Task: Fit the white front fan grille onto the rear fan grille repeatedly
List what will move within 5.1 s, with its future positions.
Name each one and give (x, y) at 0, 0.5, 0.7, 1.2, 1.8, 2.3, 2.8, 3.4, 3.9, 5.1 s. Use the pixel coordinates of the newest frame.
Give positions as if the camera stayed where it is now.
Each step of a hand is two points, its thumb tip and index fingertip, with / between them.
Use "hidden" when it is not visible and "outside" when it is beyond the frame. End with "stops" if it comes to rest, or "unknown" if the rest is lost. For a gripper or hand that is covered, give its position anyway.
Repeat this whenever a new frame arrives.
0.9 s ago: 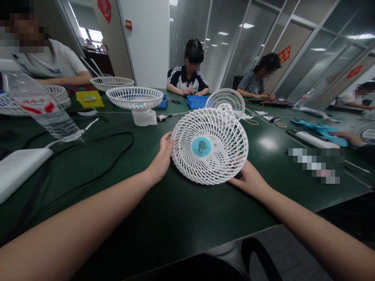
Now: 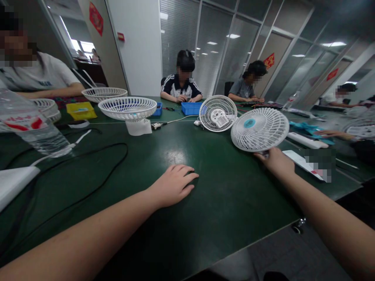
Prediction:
white front fan grille with blue center cap: (258, 129) (260, 120) (259, 119) (261, 118) (264, 118) (264, 120) (260, 119) (249, 87) (179, 143) (182, 143)
white rear fan grille with motor housing: (260, 136) (262, 125) (261, 124) (262, 123) (265, 124) (265, 125) (260, 125) (246, 123) stops
off-white rear fan grille with motor housing: (218, 114) (218, 114) (218, 114) (218, 114) (220, 116) (197, 142) (189, 143) (183, 144) (183, 148) (185, 148)
left hand: (193, 186)/(199, 178) (203, 210)/(206, 182) (215, 204)/(214, 178) (232, 137)/(221, 129) (221, 140)/(216, 139) (188, 180)/(188, 177) (183, 181)/(181, 181) (182, 167)/(185, 169) (157, 145)/(153, 136) (183, 179)/(184, 155)
right hand: (256, 153)/(266, 149) (260, 138)/(267, 139) (259, 138)/(267, 139) (259, 138)/(266, 139) (261, 138)/(266, 139) (258, 140)/(285, 127) (259, 138)/(277, 124) (250, 120)/(279, 107) (206, 174)/(213, 146) unknown

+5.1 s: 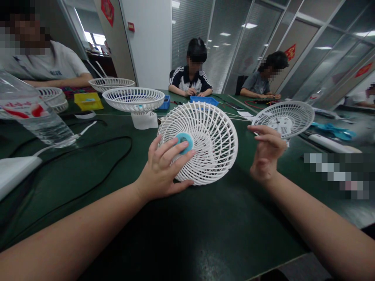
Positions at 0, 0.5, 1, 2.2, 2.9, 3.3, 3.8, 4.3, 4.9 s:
white front fan grille with blue center cap: (197, 143) (197, 141) (209, 137) (243, 104) (235, 105) stops
white rear fan grille with motor housing: (283, 120) (283, 120) hidden (298, 113) (294, 119) (293, 135) (239, 161) (214, 162) (219, 170)
off-white rear fan grille with motor housing: (200, 150) (200, 149) (207, 147) (241, 110) (236, 111) stops
left hand: (191, 182)/(194, 155) (191, 186)/(196, 159) (192, 186)/(191, 151) (233, 129)/(237, 113) (207, 193)/(207, 171) (208, 193)/(207, 171) (213, 186)/(213, 171) (206, 189)/(196, 191) (204, 189)/(196, 189)

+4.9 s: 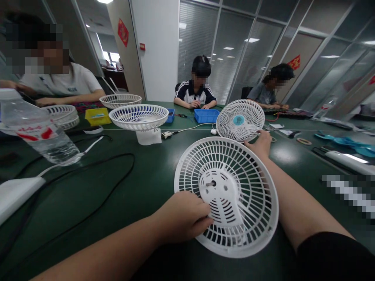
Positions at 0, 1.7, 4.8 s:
white front fan grille with blue center cap: (240, 121) hidden (232, 224)
white rear fan grille with motor housing: (226, 195) (219, 201) hidden
left hand: (209, 223)/(200, 222) (176, 164)/(186, 159) unknown

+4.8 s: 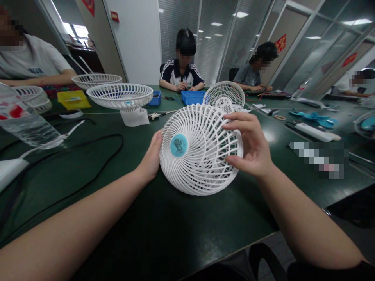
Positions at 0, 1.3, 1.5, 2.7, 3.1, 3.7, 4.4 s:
white front fan grille with blue center cap: (199, 149) (199, 150) (200, 150) (278, 123) (272, 110) stops
white rear fan grille with motor housing: hidden (200, 158) (201, 159) (284, 132) (275, 115) (277, 115) (280, 114)
off-white rear fan grille with motor housing: (224, 98) (224, 98) (224, 98) (224, 98) (224, 98) (224, 98) (229, 103)
right hand: (222, 160)/(222, 129) (213, 195)/(214, 175) (213, 191)/(215, 174) (265, 154)/(275, 157) (263, 129)/(271, 130) unknown

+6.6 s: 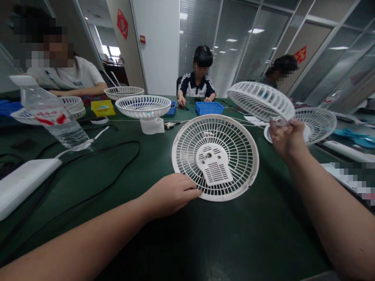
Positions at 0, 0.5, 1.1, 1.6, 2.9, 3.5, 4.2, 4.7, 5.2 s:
white front fan grille with blue center cap: (260, 102) (217, 135) (211, 156) (211, 155) (210, 156) (211, 156) stops
white rear fan grille with motor housing: (308, 126) (308, 126) (308, 126) (308, 126) (308, 126) (308, 126) (308, 126) (297, 129) (299, 128)
off-white rear fan grille with motor housing: (215, 157) (214, 171) (214, 162) (214, 161) (213, 162) (214, 162) (214, 164) stops
left hand: (192, 196)/(201, 194) (166, 155)/(173, 153) (175, 163)/(172, 156) (176, 161)/(170, 147) (175, 163)/(171, 146) (174, 162)/(171, 143) (182, 195)/(188, 172) (184, 186)/(201, 184) (183, 184)/(205, 188)
right hand: (287, 119)/(270, 121) (251, 170)/(258, 131) (250, 173)/(254, 154) (250, 175)/(255, 156) (252, 159)/(247, 126) (252, 168)/(243, 127) (252, 135)/(258, 121) (293, 146)/(319, 146) (291, 143)/(298, 146)

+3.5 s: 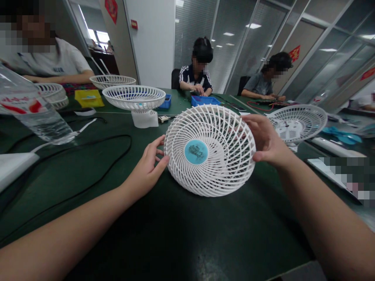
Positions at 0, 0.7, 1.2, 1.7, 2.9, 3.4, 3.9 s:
white front fan grille with blue center cap: (209, 150) (209, 152) (208, 152) (211, 152) (249, 107) (246, 109) (246, 109)
white rear fan grille with motor housing: (294, 124) (294, 124) (292, 124) (294, 124) (299, 121) (298, 123) (300, 131)
off-white rear fan grille with motor housing: (212, 156) (212, 158) (211, 158) (214, 159) (249, 113) stops
left hand: (168, 156)/(165, 137) (177, 191)/(183, 167) (178, 182)/(197, 179) (178, 179)/(201, 183) (240, 128)/(247, 113) (230, 194)/(243, 174) (216, 222)/(240, 208)
right hand: (250, 162)/(243, 120) (249, 130)/(256, 115) (286, 142)/(310, 142) (284, 139)/(290, 142) (287, 140)/(293, 143) (286, 141)/(305, 141) (294, 151)/(321, 148)

